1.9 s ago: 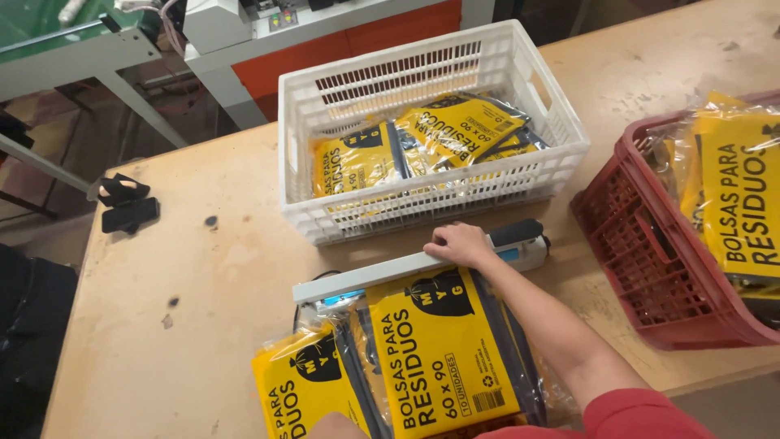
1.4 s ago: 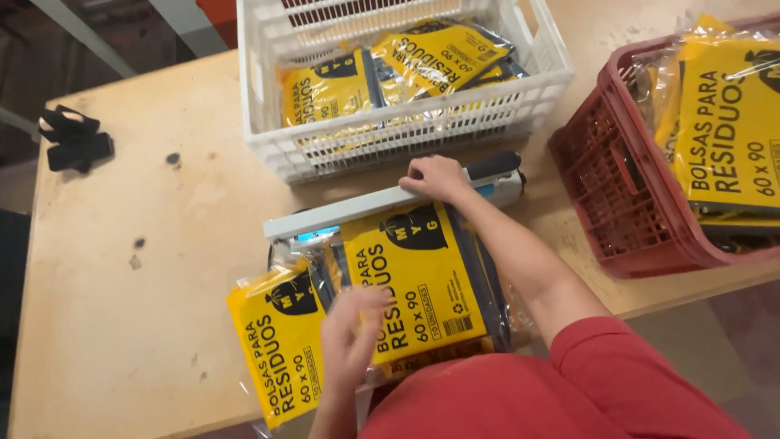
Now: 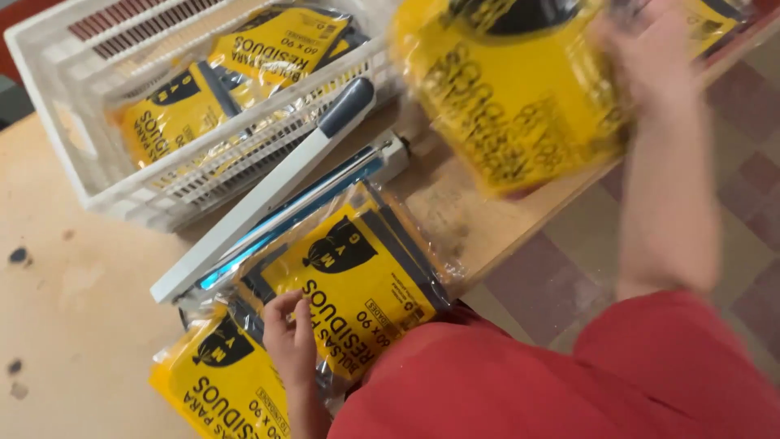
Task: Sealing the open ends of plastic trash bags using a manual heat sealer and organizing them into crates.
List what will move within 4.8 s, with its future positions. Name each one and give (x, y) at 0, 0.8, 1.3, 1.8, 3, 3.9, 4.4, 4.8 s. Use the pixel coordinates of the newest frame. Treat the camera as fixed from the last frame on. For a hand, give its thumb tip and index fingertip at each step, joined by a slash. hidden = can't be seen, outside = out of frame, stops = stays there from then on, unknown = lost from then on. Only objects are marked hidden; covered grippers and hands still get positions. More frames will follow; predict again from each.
heat sealer lever arm: (266, 193) (266, 193) (266, 193) (266, 193) (283, 203) (285, 198) (264, 190) (264, 190)
yellow 60x90 trash bag pack: (518, 85) (470, 64) stops
yellow 60x90 trash bag pack: (347, 290) (351, 293) (348, 292) (339, 276) (341, 277) (337, 278) (335, 271) (340, 271)
left hand: (302, 301)/(301, 295) (281, 293)/(264, 302) (273, 293)/(277, 293) (249, 273)/(257, 275) (266, 265)/(269, 274) (288, 265)/(288, 276) (281, 283)/(279, 275) (283, 307)/(290, 306)
right hand: (599, 45)/(614, 33) (370, 213)/(377, 196) (363, 226)/(374, 203) (346, 187)/(352, 183) (291, 194)/(303, 186) (290, 187)/(303, 185) (316, 208)/(313, 195) (387, 230)/(386, 213)

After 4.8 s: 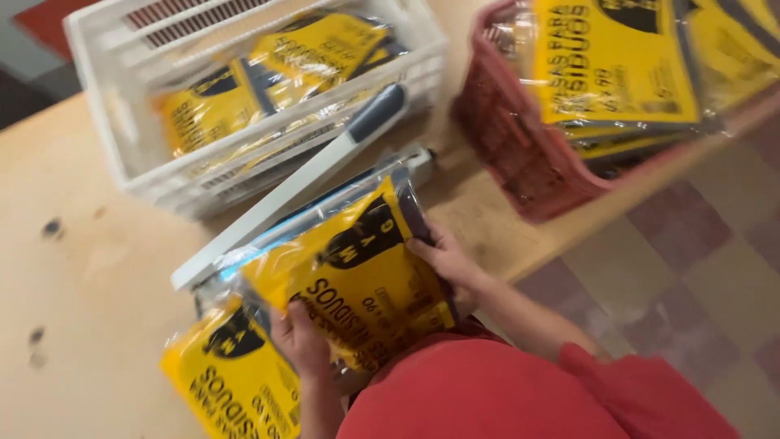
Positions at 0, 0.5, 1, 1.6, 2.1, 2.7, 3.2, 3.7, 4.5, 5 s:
heat sealer lever arm: (292, 187) (292, 187) (292, 187) (292, 187) (302, 200) (301, 209) (299, 209) (303, 212) (286, 197) (286, 197)
yellow 60x90 trash bag pack: (356, 274) (608, 68) (589, 47) (589, 47) (589, 47) (589, 47) (589, 47) (589, 47) (589, 47) hidden
yellow 60x90 trash bag pack: hidden (379, 292) (372, 293) (354, 275) (355, 279) (353, 283) (347, 281) (354, 284) (390, 213) (632, 48)
left hand: (297, 305)/(304, 304) (321, 296)/(299, 290) (303, 282)/(305, 285) (267, 261)/(272, 266) (266, 260)/(271, 266) (293, 270)/(291, 274) (303, 264)/(285, 275) (315, 264)/(294, 274) (302, 299)/(303, 296) (224, 376)/(216, 379)
right hand: (406, 238)/(406, 221) (510, 130)/(508, 109) (396, 218)/(397, 213) (367, 188)/(374, 182) (309, 184)/(325, 180) (314, 191)/(322, 185) (313, 189)/(321, 183) (316, 185)/(320, 179) (468, 193)/(470, 164) (565, 81)/(592, 64)

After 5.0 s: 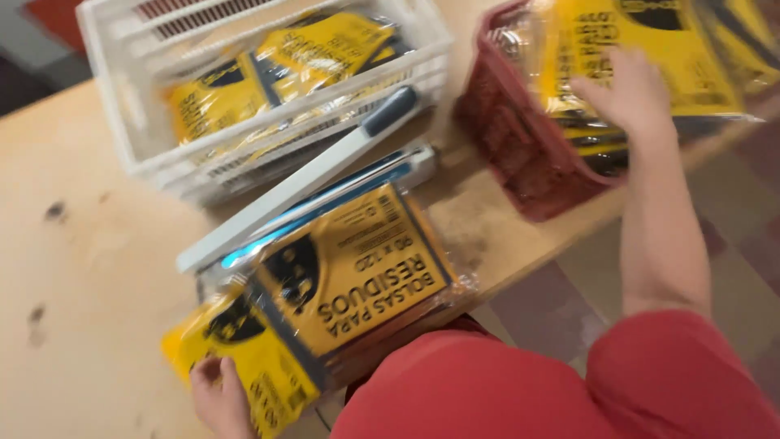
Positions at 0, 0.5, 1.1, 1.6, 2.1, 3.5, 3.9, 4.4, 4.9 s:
heat sealer lever arm: (300, 180) (300, 180) (300, 180) (300, 180) (300, 180) (306, 199) (304, 198) (304, 199) (299, 181)
yellow 60x90 trash bag pack: (646, 51) hidden hidden (602, 61) stops
yellow 60x90 trash bag pack: (244, 360) (243, 362) (205, 392) (331, 295) (363, 278) (352, 276) (344, 274) (337, 271) (342, 278)
left hand: (226, 358)/(219, 361) (218, 360)/(197, 377) (207, 367)/(207, 375) (257, 310)/(271, 316) (285, 264)/(290, 266) (266, 265)/(277, 272) (294, 264)/(294, 272) (318, 267)/(293, 274) (319, 270)/(295, 274)
right hand: (579, 81)/(605, 66) (486, 132)/(482, 132) (356, 309)/(343, 298) (380, 236)/(379, 222) (383, 184)/(382, 185) (326, 182)/(334, 175) (329, 182)/(334, 176) (327, 180)/(333, 176) (339, 200)/(337, 197)

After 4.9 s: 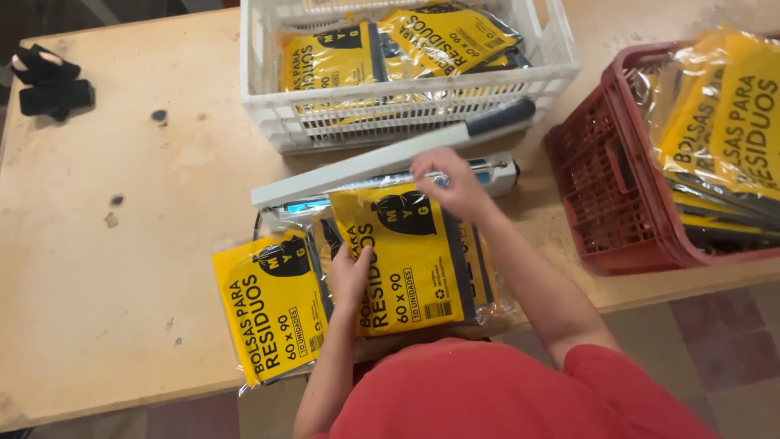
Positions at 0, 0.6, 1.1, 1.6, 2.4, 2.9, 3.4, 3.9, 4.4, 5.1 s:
heat sealer lever arm: (395, 155) (396, 155) (396, 155) (396, 155) (396, 155) (396, 155) (396, 155) (390, 166) (381, 178) (381, 179)
yellow 60x90 trash bag pack: (400, 259) (440, 243) (774, 134) (745, 128) (704, 120) stops
yellow 60x90 trash bag pack: (271, 309) (271, 309) (271, 309) (276, 302) (341, 275) (405, 268) (399, 260) (394, 260) (397, 263) (393, 257)
left hand: (375, 245)/(349, 241) (380, 264)/(376, 253) (272, 293)/(259, 291) (251, 289)/(229, 301) (289, 300)/(272, 302) (358, 237)/(341, 232) (326, 215)/(329, 220) (323, 213)/(326, 218) (338, 225)/(339, 235) (364, 243)/(348, 241)
right hand: (415, 185)/(414, 182) (510, 227)/(517, 217) outside unknown

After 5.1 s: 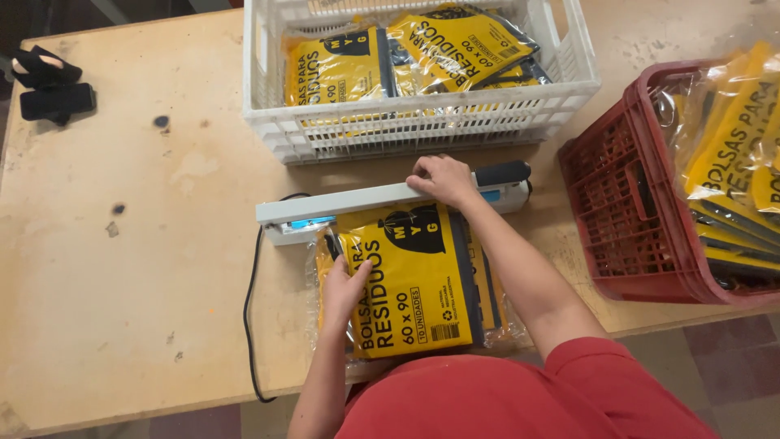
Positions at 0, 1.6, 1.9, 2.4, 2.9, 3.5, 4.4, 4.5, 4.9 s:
heat sealer lever arm: (394, 194) (399, 178) stops
yellow 60x90 trash bag pack: (406, 278) hidden outside (745, 159) stops
yellow 60x90 trash bag pack: (463, 46) (463, 46) (463, 46) (463, 46) (463, 46) (458, 44) (483, 10) outside (455, 112)
yellow 60x90 trash bag pack: (336, 67) (336, 67) (336, 67) (336, 67) (328, 80) (313, 85) (320, 49) (318, 37) (204, 122)
left hand: (376, 264)/(359, 259) (406, 296)/(406, 287) (396, 296)/(394, 290) (385, 206)/(384, 206) (405, 99)/(378, 68) (350, 85)/(338, 81) (333, 48)/(325, 38) (308, 43)/(300, 30) (191, 143)/(172, 100)

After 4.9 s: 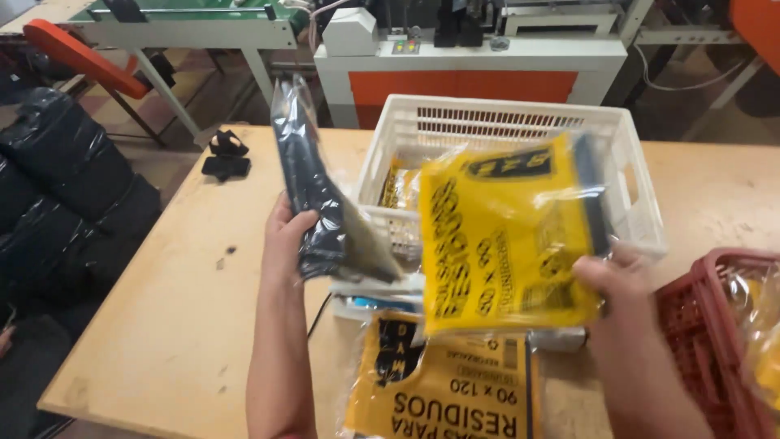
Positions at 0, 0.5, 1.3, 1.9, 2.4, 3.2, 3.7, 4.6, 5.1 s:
heat sealer lever arm: (408, 290) (408, 290) (408, 290) (408, 290) (408, 290) (460, 308) (447, 308) (444, 297) (449, 301)
yellow 60x90 trash bag pack: (509, 238) (430, 400) hidden hidden outside stops
yellow 60x90 trash bag pack: (327, 201) (312, 348) (436, 404) (437, 408) (443, 383) (446, 381) (445, 393) (443, 389) (444, 379)
left hand: (317, 214)/(316, 184) (308, 380)/(315, 334) (423, 393)/(414, 368) (392, 344)/(393, 346) (390, 315)/(385, 310) (480, 388)/(461, 338) (466, 385)/(446, 343) (400, 351)/(390, 355) (425, 370)/(405, 368)
right hand: (572, 269)/(562, 235) outside/(473, 438) (499, 375)/(515, 365) (506, 339)/(504, 337) (513, 326)/(512, 324) (461, 272)/(481, 274) (460, 293)/(475, 294) stops

